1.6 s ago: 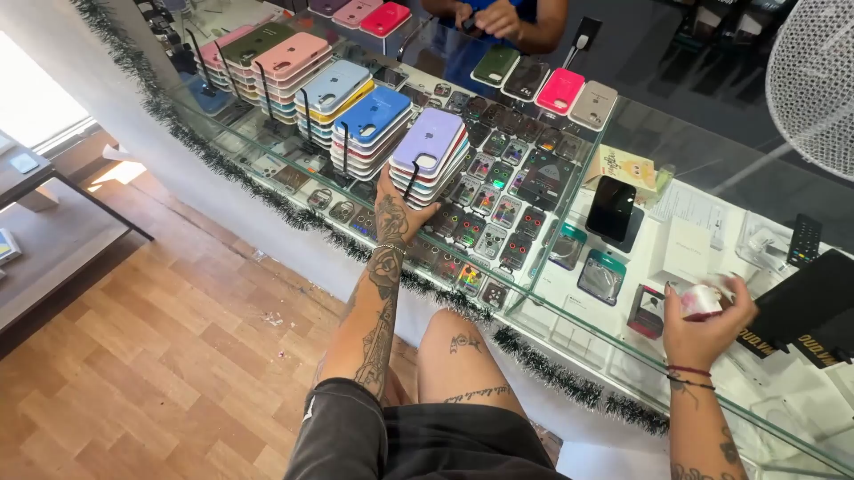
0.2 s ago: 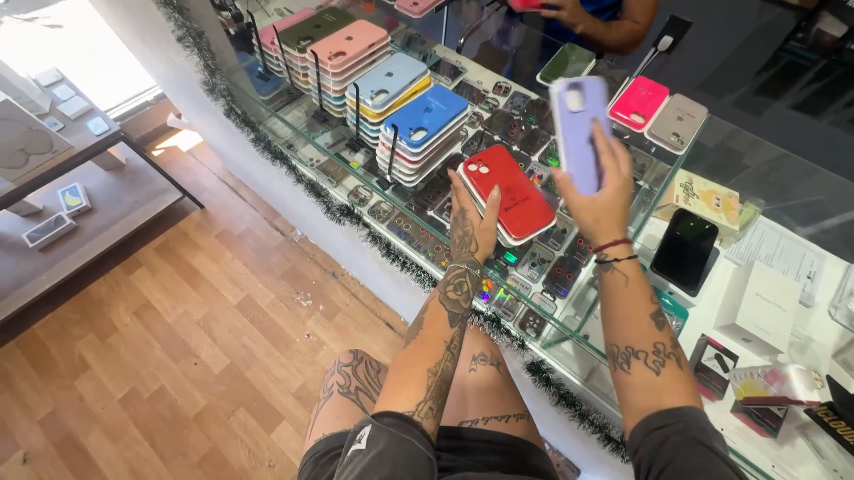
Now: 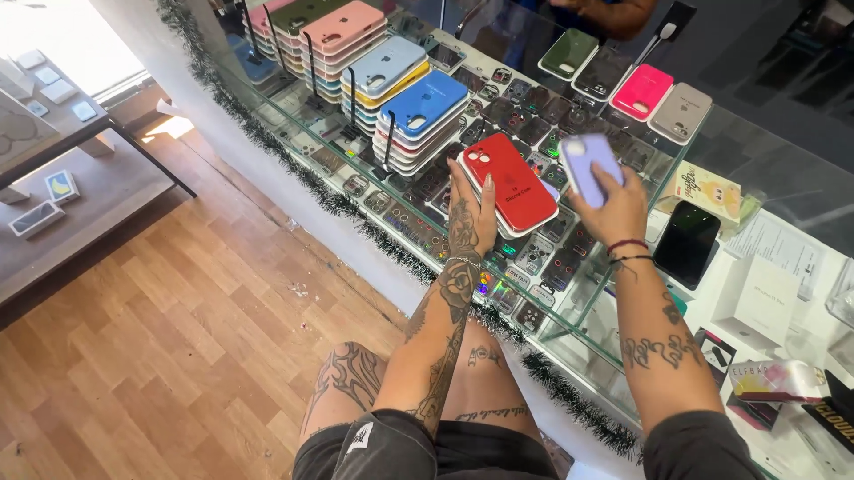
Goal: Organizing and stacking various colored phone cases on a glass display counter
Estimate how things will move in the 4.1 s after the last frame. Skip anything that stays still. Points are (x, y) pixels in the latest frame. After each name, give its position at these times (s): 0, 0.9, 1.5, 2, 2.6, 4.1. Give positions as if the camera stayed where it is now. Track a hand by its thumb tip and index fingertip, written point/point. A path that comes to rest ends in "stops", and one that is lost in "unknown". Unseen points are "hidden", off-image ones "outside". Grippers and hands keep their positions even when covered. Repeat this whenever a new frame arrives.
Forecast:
lavender phone case: (591, 169) (615, 178) stops
red phone case: (511, 183) (505, 183) (535, 131) (613, 170) (601, 177) (601, 177)
turquoise phone case: hidden hidden (497, 179) (500, 177) (501, 165) (621, 159)
left hand: (489, 179)/(450, 158) (476, 182)/(458, 151) (495, 182)/(480, 153) (509, 191)/(461, 158) (476, 185)/(472, 154) (503, 192)/(460, 164)
right hand: (571, 197)/(594, 165) (496, 249)/(506, 162) (529, 191)/(564, 125) (601, 212)/(616, 169) (482, 211)/(519, 137) (605, 158)/(603, 141)

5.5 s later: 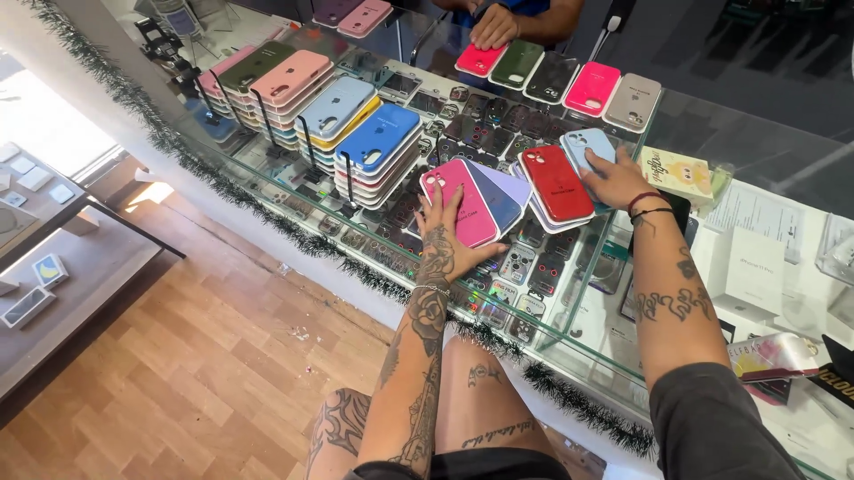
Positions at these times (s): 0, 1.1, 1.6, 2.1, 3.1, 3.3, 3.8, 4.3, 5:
magenta phone case: (462, 203) (470, 186) (571, 150) (578, 174) stops
navy blue phone case: (495, 200) hidden (475, 195) (474, 194) (491, 184) (484, 191) (478, 199) (537, 137) (510, 196)
lavender phone case: (508, 187) (508, 187) (508, 187) (496, 188) (475, 191) (470, 201) (465, 209) (526, 145) (483, 202)
thin black strap: hidden hidden (444, 151) (444, 151) (444, 151) (444, 151) (437, 154) (405, 165) (437, 188)
left hand: (504, 251)/(462, 186) (500, 246)/(451, 177) (507, 236)/(478, 195) (508, 243)/(456, 182) (446, 211)/(427, 182) (462, 213)/(431, 170) (445, 201)/(432, 189) (442, 202)/(421, 192) (459, 210)/(402, 186)
right hand: (580, 172)/(587, 153) (459, 225)/(491, 155) (556, 183)/(597, 116) (475, 236)/(491, 162) (482, 224)/(502, 167) (487, 234)/(485, 181) (490, 240)/(484, 185) (528, 176)/(542, 136) (497, 230)/(519, 182)

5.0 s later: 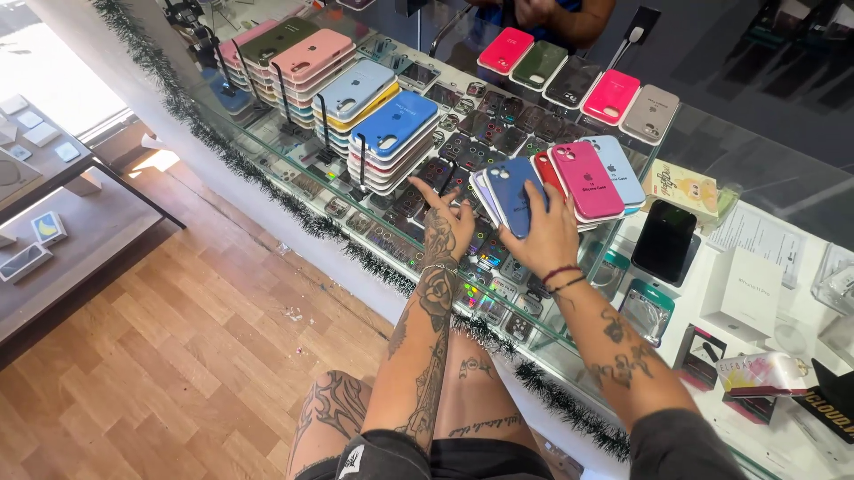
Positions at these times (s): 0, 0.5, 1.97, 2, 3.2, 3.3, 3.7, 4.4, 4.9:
red phone case: (547, 173) (547, 173) (547, 173) (547, 173) (547, 173) (547, 173) (547, 173) (547, 173) (574, 179)
magenta phone case: (586, 180) (586, 180) (586, 180) (586, 180) (586, 180) (586, 180) (588, 178) (515, 204) (507, 213)
navy blue phone case: (519, 196) (540, 190) (562, 205) (563, 204) (498, 195) (486, 194) (483, 206) (479, 186) (479, 186)
lavender phone case: (491, 200) (492, 199) (513, 189) (514, 189) (538, 195) stops
left hand: (467, 206)/(412, 176) (466, 208)/(426, 172) (502, 244)/(503, 198) (501, 244)/(503, 198) (476, 200)/(446, 179) (462, 200)/(439, 179) (463, 208)/(448, 174) (485, 213)/(472, 188) (521, 264)/(510, 201)
right hand: (503, 230)/(529, 183) (510, 234)/(541, 194) (497, 253)/(557, 209) (497, 252)/(557, 208) (498, 235)/(499, 203) (529, 216)/(529, 195) (579, 195)/(608, 173) (510, 220)/(518, 201) (559, 197)/(568, 182)

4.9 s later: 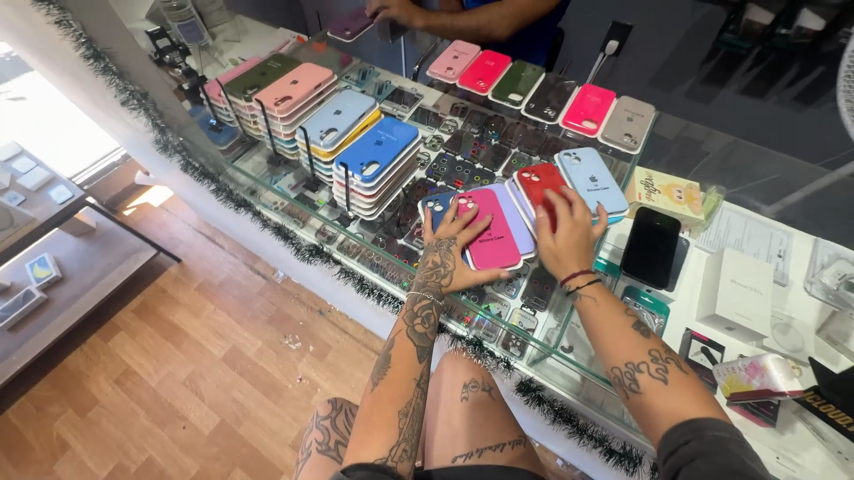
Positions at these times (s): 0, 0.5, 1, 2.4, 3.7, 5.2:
red phone case: (546, 193) (545, 197) (518, 203) stops
turquoise phone case: (611, 216) (611, 216) (611, 216) (611, 216) (587, 176) (584, 174)
pale blue phone case: (591, 180) (591, 180) (591, 180) (584, 176) (566, 187) (566, 186)
left hand: (505, 278)/(490, 217) (500, 274)/(490, 219) (495, 263)/(480, 213) (495, 259)/(477, 215) (500, 260)/(474, 211) (450, 221)/(452, 218)
right hand: (539, 210)/(547, 194) (532, 220)/(551, 195) (508, 229)/(523, 202) (561, 197)/(570, 178) (576, 195)/(597, 173) (607, 183)/(599, 181)

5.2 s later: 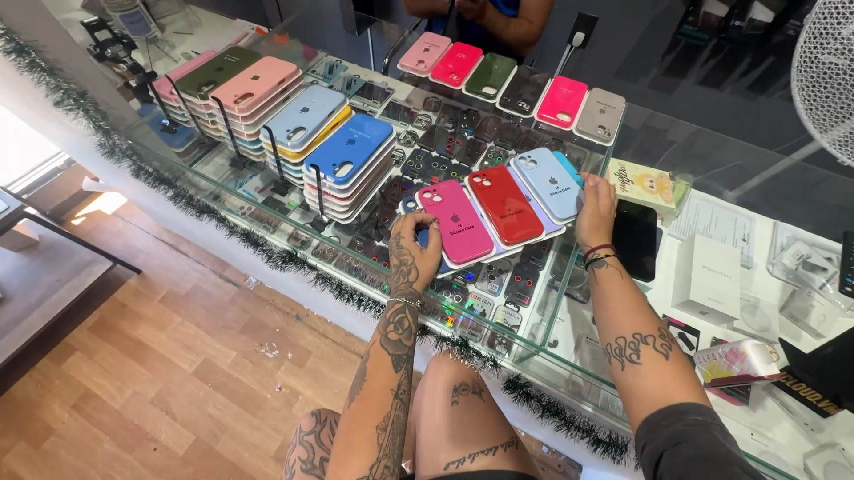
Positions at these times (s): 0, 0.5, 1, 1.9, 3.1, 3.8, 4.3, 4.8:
turquoise phone case: (568, 171) (573, 179) (579, 189) stops
navy blue phone case: (419, 229) (419, 229) (419, 229) (419, 229) (419, 229) (419, 229) (419, 229) (433, 254)
left hand: (433, 224)/(434, 221) (451, 225)/(435, 211) (449, 230)/(436, 213) (445, 234)/(433, 215) (444, 230)/(435, 215) (447, 237)/(435, 208) (451, 234)/(426, 202) (405, 219)/(398, 196)
right hand: (591, 179)/(582, 177) (627, 89)/(581, 75) (713, 51)/(605, 16) (730, 357)/(671, 375) (660, 344)/(556, 313) (510, 232)/(526, 200) (514, 218)/(528, 190) (586, 200)/(612, 189)

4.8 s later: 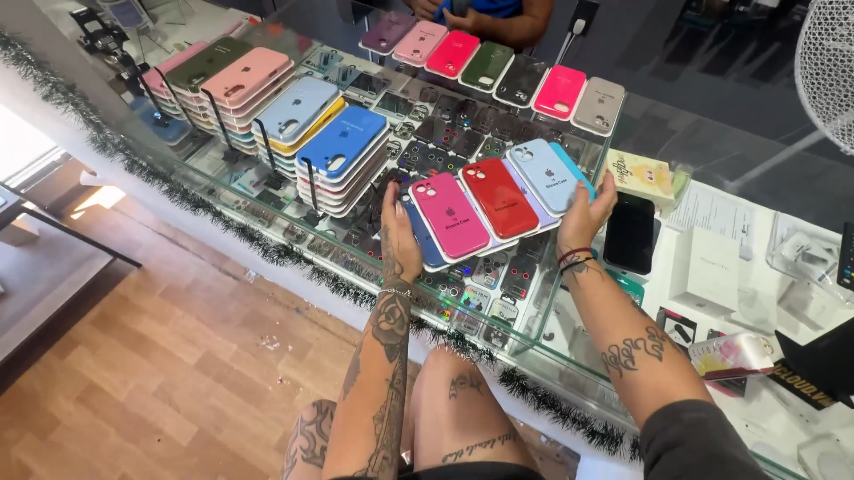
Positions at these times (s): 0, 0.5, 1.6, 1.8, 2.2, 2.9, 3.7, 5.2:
roll of printed stickers: (734, 356) (734, 356) (734, 356) (734, 356) (734, 356) (734, 356) (734, 356) outside
black smartphone: (630, 233) (630, 233) (630, 233) (630, 233) (630, 233) (630, 233) (637, 230) (679, 270)
left hand: (398, 203)/(391, 181) (439, 216)/(404, 185) (439, 219)/(431, 201) (440, 220)/(432, 200) (441, 222)/(436, 200) (441, 225)/(436, 201) (429, 220)/(425, 197) (436, 230)/(427, 204)
right hand: (581, 184)/(607, 173) (538, 192)/(572, 162) (555, 186)/(564, 172) (553, 187)/(565, 173) (556, 187)/(564, 180) (566, 206)/(573, 194) (612, 234)/(648, 217) outside

